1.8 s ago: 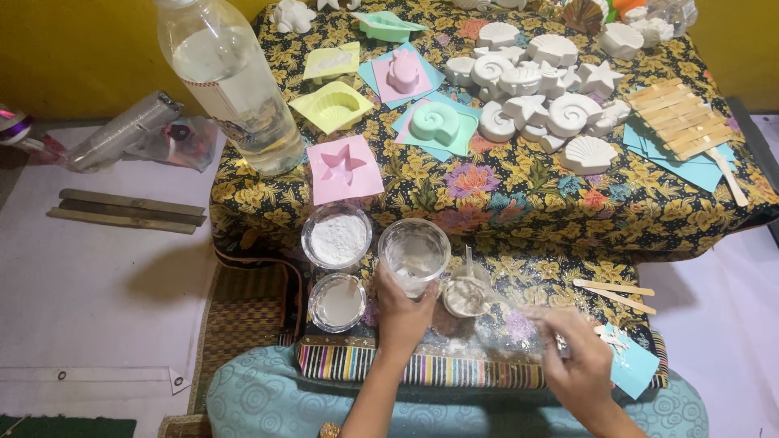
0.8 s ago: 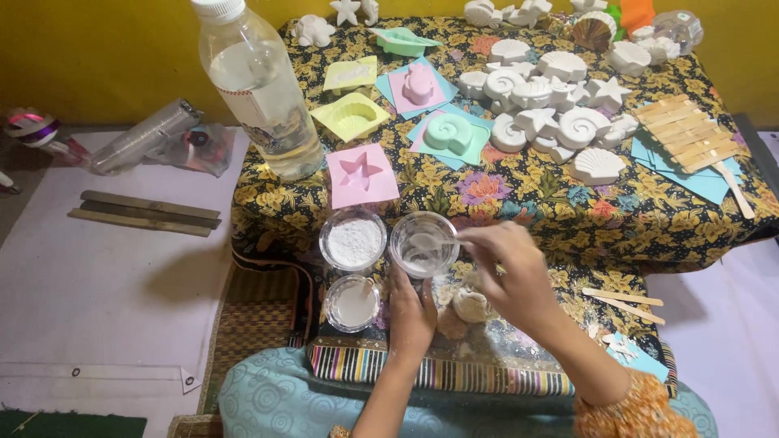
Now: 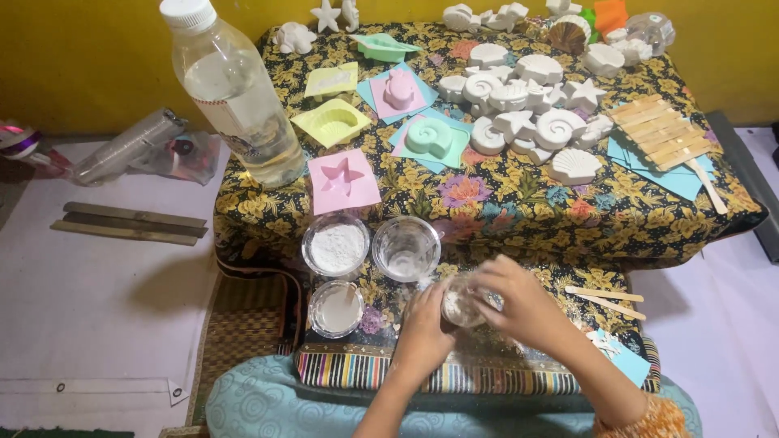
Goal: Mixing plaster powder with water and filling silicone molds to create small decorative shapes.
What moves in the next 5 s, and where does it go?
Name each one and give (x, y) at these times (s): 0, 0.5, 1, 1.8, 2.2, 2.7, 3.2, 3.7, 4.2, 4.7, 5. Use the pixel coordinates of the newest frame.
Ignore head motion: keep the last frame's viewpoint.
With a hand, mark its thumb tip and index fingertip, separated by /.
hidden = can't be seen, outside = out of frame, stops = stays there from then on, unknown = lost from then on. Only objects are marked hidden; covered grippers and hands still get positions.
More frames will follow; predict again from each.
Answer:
clear plastic water bottle: (239, 100) (239, 100) (239, 100) (239, 100) (239, 100) (239, 100) (247, 93) (423, 135) (560, 401) (541, 364) (541, 361)
white bottle cap: (187, 12) (187, 12) (187, 12) (187, 12) (187, 12) (187, 12) (197, 2) outside (660, 412) (589, 321) (517, 286)
clear plastic spoon: (466, 293) (493, 299) (491, 314) (487, 317) (494, 287) hidden hidden hidden hidden hidden hidden
left hand: (458, 340)/(447, 275) (484, 337)/(459, 284) (450, 341)/(470, 281) (458, 335)/(466, 271) (458, 331)/(452, 274) (479, 320)/(454, 281) (401, 359)/(389, 340) (362, 365)/(353, 347) (614, 408)/(688, 360) (622, 342)/(572, 265) (534, 301)/(511, 251)
right hand: (474, 301)/(469, 290) (512, 321)/(497, 313) (502, 325)/(486, 322) (504, 330)/(495, 315) (515, 289)/(513, 258) (309, 219)/(343, 107) (229, 130)/(257, 62) (340, 217)/(360, 105) outside/(551, 393) (521, 404)/(539, 317) (521, 403)/(536, 313)

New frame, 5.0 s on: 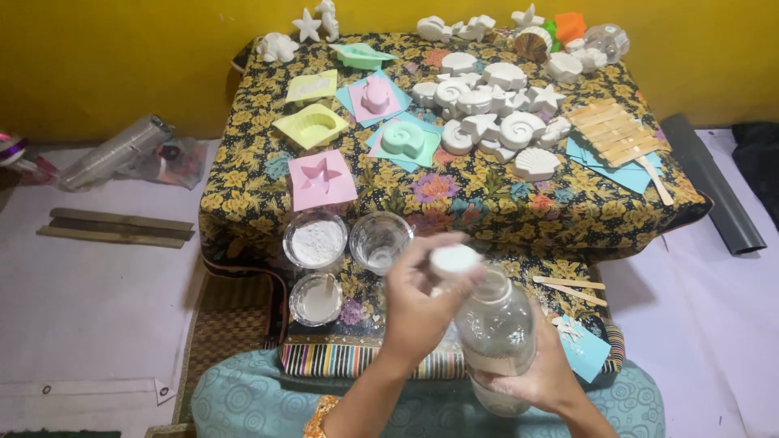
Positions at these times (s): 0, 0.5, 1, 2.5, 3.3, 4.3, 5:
clear plastic water bottle: (499, 341) (518, 349) (515, 331) (497, 333) (327, 207) (215, 118) (228, 123)
white bottle cap: (454, 260) (393, 322) (407, 319) (419, 273) (283, 122) (173, 43) (157, 30)
left hand: (479, 280)/(460, 237) (401, 322)/(397, 284) (418, 327)/(409, 284) (446, 294)/(426, 252) (293, 145)/(287, 72) (202, 47)/(180, 24) (459, 330)/(403, 293)
right hand: (480, 378)/(494, 298) (513, 381)/(508, 307) (521, 366)/(515, 306) (489, 380)/(491, 289) (316, 262)/(321, 139) (202, 160)/(220, 90) (470, 279)/(466, 272)

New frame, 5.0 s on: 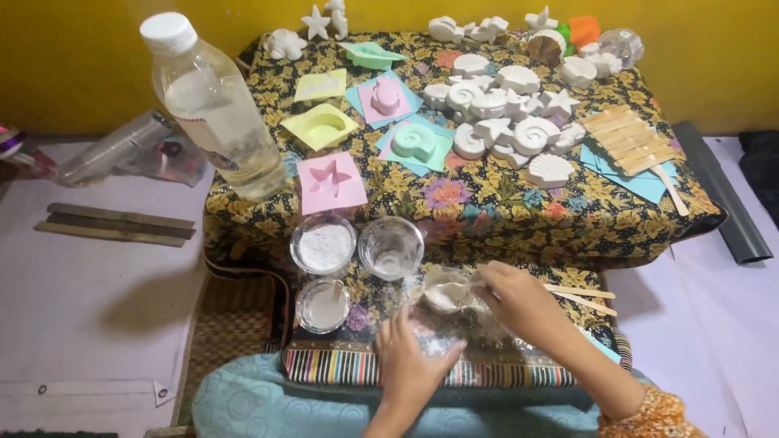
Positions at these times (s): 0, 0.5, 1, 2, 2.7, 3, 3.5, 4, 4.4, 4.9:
small plaster mixing cup: (447, 296) (460, 314) (464, 319) (464, 321) (463, 321) (468, 322) (472, 324) (471, 323) (464, 317) (474, 298)
clear plastic spoon: (465, 290) (464, 309) (474, 315) (471, 310) (470, 319) (474, 315) (484, 325) (481, 318) (475, 318) (485, 301)
left hand: (466, 342)/(409, 302) (476, 347)/(451, 286) (464, 347)/(457, 286) (465, 348)/(458, 282) (475, 344)/(457, 283) (471, 345)/(461, 293) (472, 351)/(462, 298) (471, 347)/(462, 295) (483, 337)/(456, 279) (467, 308)/(470, 273)
right hand: (478, 290)/(475, 283) (494, 325)/(480, 312) (503, 325)/(490, 320) (486, 320)/(482, 312) (498, 319)/(482, 318) (503, 327)/(484, 310) (512, 333)/(494, 326) (507, 334)/(494, 317) (499, 323)/(493, 321) (502, 311)/(498, 307)

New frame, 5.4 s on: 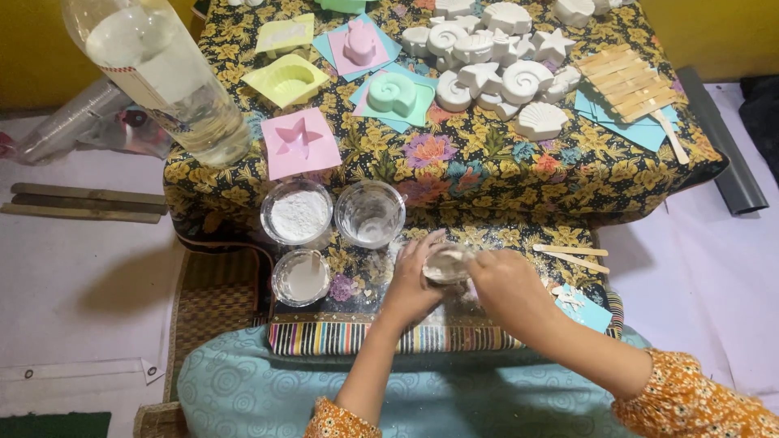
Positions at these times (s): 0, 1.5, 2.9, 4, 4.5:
small plaster mixing cup: (446, 268) (456, 271) (457, 279) stops
clear plastic spoon: (460, 258) (458, 263) (471, 274) (472, 279) (465, 272)
left hand: (444, 292)/(441, 231) (461, 307)/(445, 227) (471, 306)/(451, 227) (458, 312)/(451, 228) (460, 311)/(450, 225)
right hand: (481, 264)/(474, 264) (480, 267)/(467, 263) (497, 293)/(493, 280) (505, 301)/(492, 289) (500, 281)/(484, 277)

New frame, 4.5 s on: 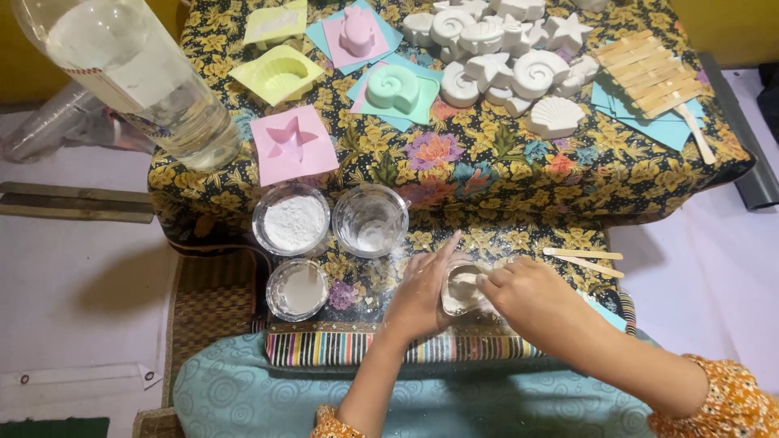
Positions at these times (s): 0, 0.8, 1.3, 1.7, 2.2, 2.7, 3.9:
left hand: (466, 321)/(456, 231) (463, 318)/(456, 231) (456, 318)/(456, 232) (450, 316)/(454, 230) (458, 315)/(453, 232) (457, 313)/(454, 234) (461, 320)/(453, 232)
right hand: (510, 290)/(492, 285) (491, 297)/(476, 276) (498, 294)/(483, 290) (483, 290)/(473, 286) (481, 291)/(477, 287) (494, 293)/(500, 303) (504, 292)/(490, 291)

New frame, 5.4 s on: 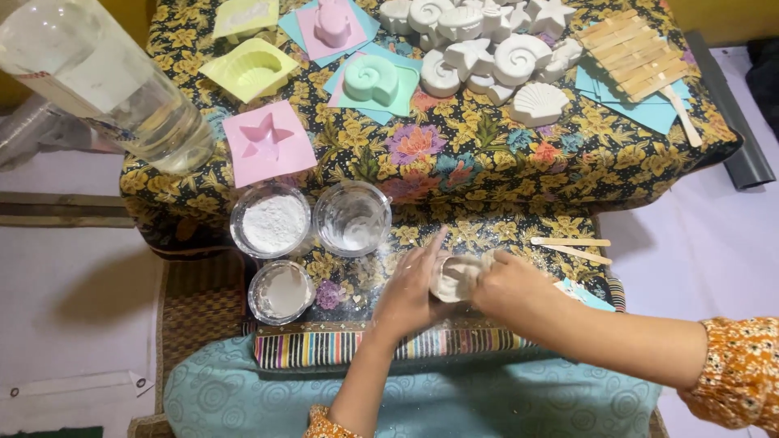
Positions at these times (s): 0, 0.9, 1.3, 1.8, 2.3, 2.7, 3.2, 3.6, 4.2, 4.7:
clear plastic spoon: (464, 277) (452, 288) (450, 283) (456, 289) (463, 274) (466, 286) (461, 281) (456, 287) (462, 278) (470, 284)
left hand: (466, 313)/(439, 227) (451, 324)/(437, 221) (450, 311)/(436, 222) (440, 310)/(435, 224) (445, 312)/(436, 223) (453, 316)/(438, 226) (450, 312)/(437, 224) (444, 314)/(437, 223) (440, 303)/(435, 226) (445, 301)/(431, 228)
right hand: (487, 291)/(494, 291) (466, 301)/(468, 297) (472, 290)/(463, 290) (486, 302)/(473, 292) (487, 276)/(485, 280) (491, 292)/(484, 288) (496, 280)/(487, 283) (484, 287)/(474, 291) (491, 286)/(485, 291) (481, 291)/(471, 292)

